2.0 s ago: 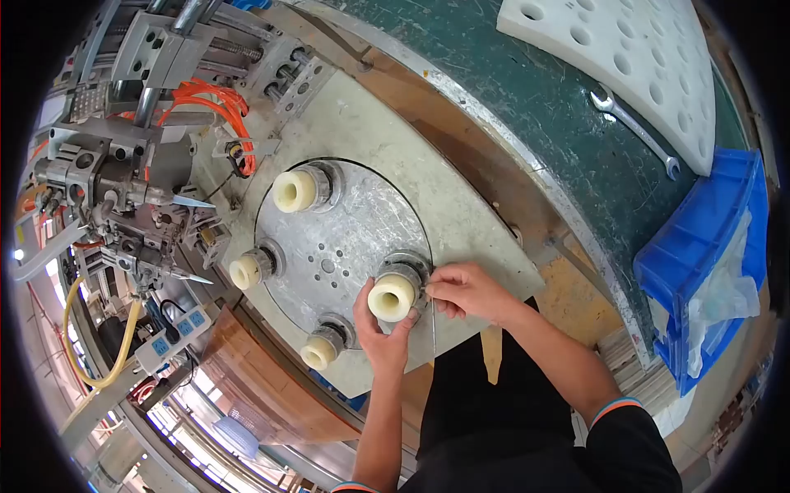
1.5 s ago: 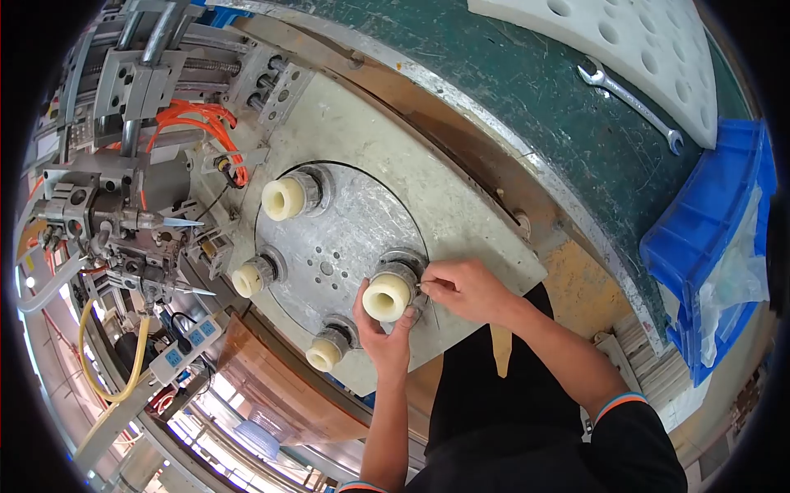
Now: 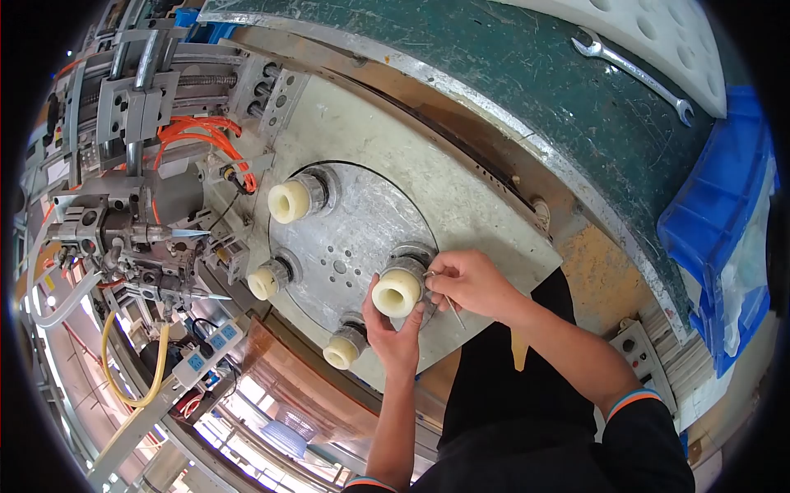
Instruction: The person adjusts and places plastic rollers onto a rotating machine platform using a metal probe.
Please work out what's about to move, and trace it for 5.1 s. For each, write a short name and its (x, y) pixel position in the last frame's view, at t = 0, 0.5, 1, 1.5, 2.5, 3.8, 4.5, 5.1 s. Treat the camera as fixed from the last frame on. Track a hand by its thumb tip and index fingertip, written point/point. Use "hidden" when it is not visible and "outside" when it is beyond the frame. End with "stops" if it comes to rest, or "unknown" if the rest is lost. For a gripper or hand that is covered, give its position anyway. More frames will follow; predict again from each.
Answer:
thin metal hex key: (453, 308) (445, 278) (450, 295) (447, 301) (438, 316) (423, 244) (438, 315) (447, 309)
left hand: (422, 304)/(373, 281) (420, 313)/(366, 293) (455, 320)/(451, 313) (452, 314)/(456, 315) (396, 327)/(383, 321) (418, 309)/(382, 263) (461, 347)/(455, 324) (456, 335)/(459, 316)
right hand: (428, 282)/(432, 284) (454, 284)/(447, 273) (453, 290)/(446, 295) (441, 284)/(441, 283) (429, 279)/(439, 296) (424, 269)/(436, 291) (450, 312)/(449, 302) (455, 287)/(445, 291)

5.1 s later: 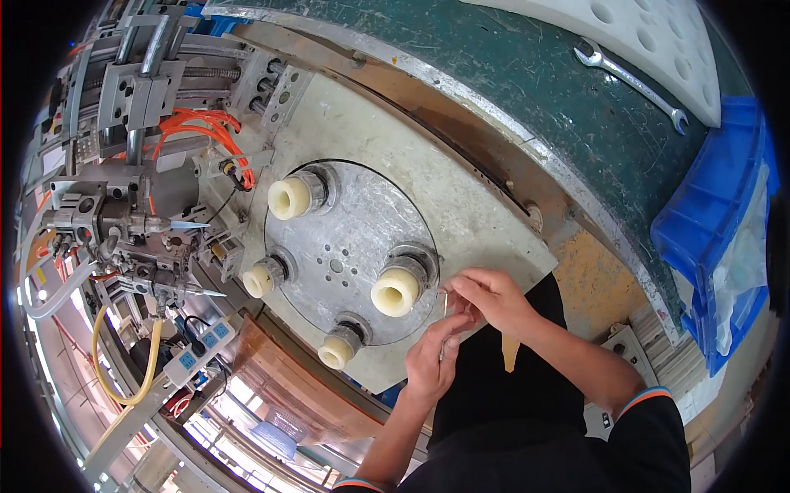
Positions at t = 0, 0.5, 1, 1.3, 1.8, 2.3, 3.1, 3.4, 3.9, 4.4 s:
thin metal hex key: (446, 308) (438, 296) (436, 302) (437, 303) (437, 305) (433, 312) (426, 283) (431, 248) (444, 292) (443, 311)
left hand: (455, 334)/(458, 316) (457, 324)/(444, 297) (438, 322)/(430, 301) (442, 321)/(439, 303) (436, 317)/(450, 319) (409, 318)/(426, 323) (408, 310)/(379, 293) (418, 306)/(373, 278) (406, 332)/(399, 321) (449, 323)/(463, 332)
right hand: (454, 287)/(443, 291) (438, 277)/(434, 289) (435, 279)/(437, 283) (433, 279)/(439, 281) (441, 285)/(444, 277) (445, 285)/(444, 280) (436, 287)/(442, 283) (426, 275)/(436, 291) (453, 289)/(459, 287) (456, 295)/(451, 291)

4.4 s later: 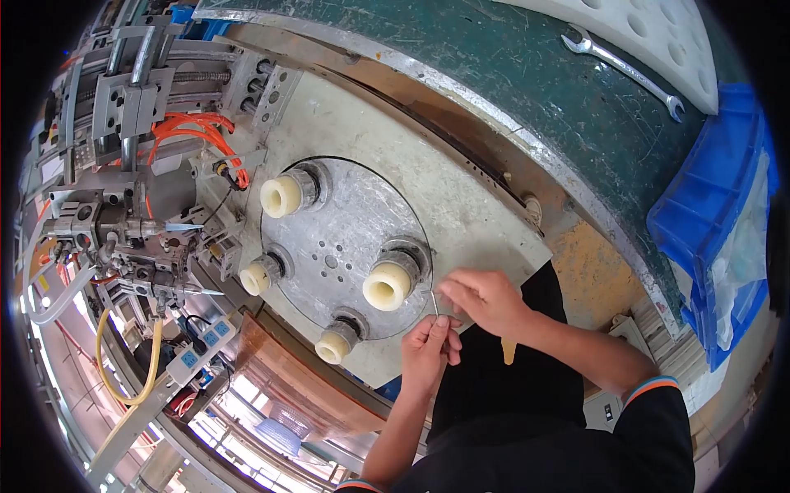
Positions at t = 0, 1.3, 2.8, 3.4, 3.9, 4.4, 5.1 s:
thin metal hex key: (436, 306) (419, 279) (411, 288) (416, 241) (462, 340) (442, 297) (420, 274)
left hand: (442, 317)/(457, 326) (409, 300)/(380, 283) (385, 320)/(337, 298) (414, 298)/(370, 266) (454, 318)/(473, 328) (458, 306)/(457, 319) (404, 301)/(365, 283)
right hand: (448, 289)/(443, 285) (427, 283)/(431, 277) (437, 282)/(437, 278) (416, 265)/(428, 284) (463, 308)/(450, 297) (440, 287)/(446, 288) (428, 276)/(430, 270)

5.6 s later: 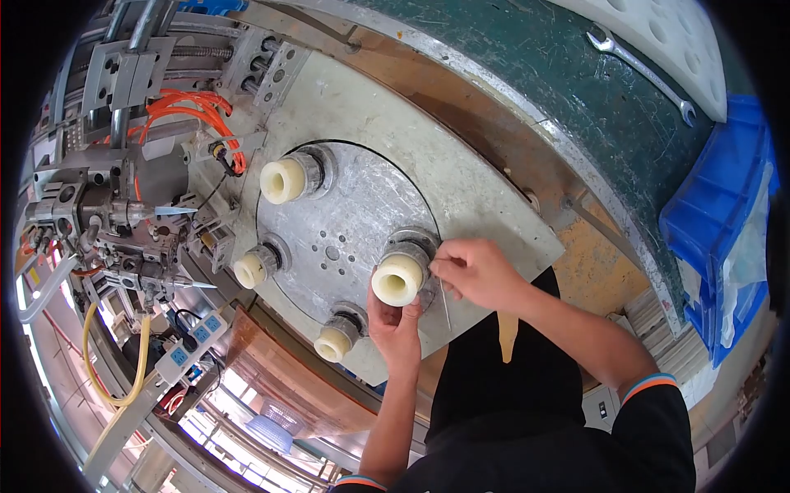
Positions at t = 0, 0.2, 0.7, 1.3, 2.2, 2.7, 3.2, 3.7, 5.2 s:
thin metal hex key: (444, 303) (439, 302) (434, 301) (424, 245) (473, 277) (468, 283) (462, 269) (465, 270) (500, 295)
left hand: (414, 296)/(379, 274) (417, 301)/(380, 279) (440, 321)/(444, 309) (421, 292)/(380, 257) (414, 301)/(379, 286) (457, 277)/(464, 265) (447, 264)/(458, 258) (445, 264)/(465, 260) (484, 291)/(492, 289)
right hand: (436, 268)/(443, 269) (434, 261)/(440, 275) (447, 273)/(452, 265) (434, 262)/(449, 259) (492, 286)/(483, 279) (495, 290)/(500, 285) (491, 273)/(492, 272) (486, 275)/(491, 289) (524, 300)/(523, 293)

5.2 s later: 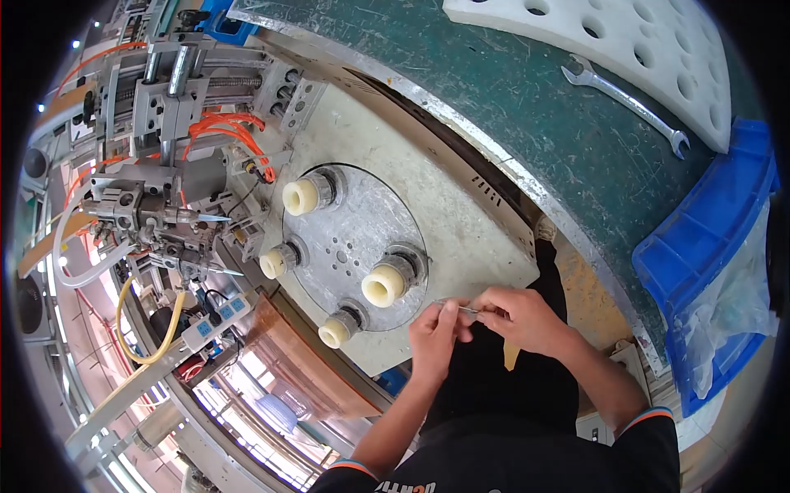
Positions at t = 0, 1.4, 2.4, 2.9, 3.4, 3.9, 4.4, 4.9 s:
thin metal hex key: (464, 309) (470, 319) (432, 298) (426, 294) (425, 299) (425, 298) (419, 297) (415, 296)
left hand: (451, 304)/(461, 303) (415, 323)/(407, 304) (435, 305)/(445, 306) (429, 304)/(439, 306) (426, 305)/(438, 308) (427, 305)/(437, 309) (418, 304)/(432, 311) (412, 302)/(425, 308)
right hand: (484, 317)/(484, 311) (492, 312)/(489, 305) (421, 278)/(428, 283) (419, 274)/(424, 279) (416, 275)/(424, 280) (415, 278)/(422, 281) (426, 283)/(427, 277) (431, 282)/(427, 277)

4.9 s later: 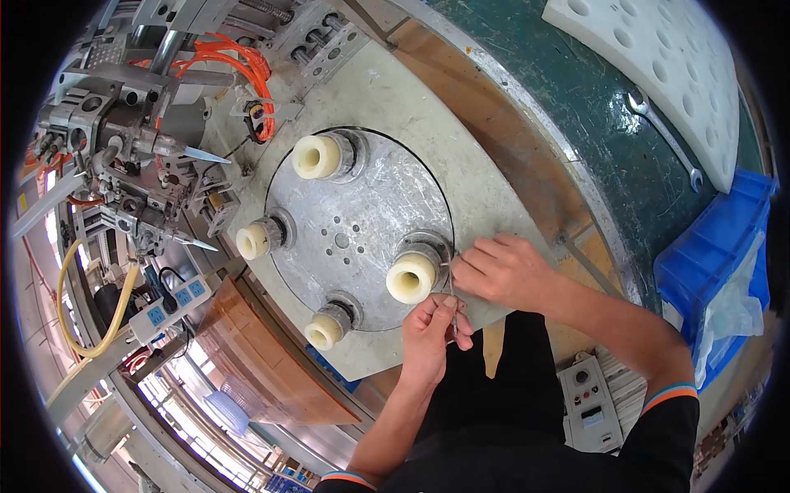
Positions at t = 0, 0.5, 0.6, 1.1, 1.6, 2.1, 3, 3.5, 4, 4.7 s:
thin metal hex key: (452, 291) (439, 283) (437, 290) (449, 244) (514, 232) (520, 259) (399, 354) (375, 345) (385, 335) (368, 331)
left hand: (449, 298)/(461, 306) (418, 298)/(390, 271) (430, 295)/(393, 249) (427, 296)/(393, 252) (421, 301)/(412, 251) (445, 261)/(431, 242) (394, 359)/(398, 350) (376, 348)/(382, 346) (349, 344)/(309, 327) (345, 345)/(300, 305)
right hand: (472, 276)/(471, 270) (460, 273)/(462, 272) (460, 273)/(463, 270) (441, 265)/(451, 281) (503, 267)/(509, 280) (527, 282)/(527, 282) (412, 368)/(414, 365) (398, 358)/(399, 351) (403, 347)/(403, 340) (389, 339)/(388, 333)

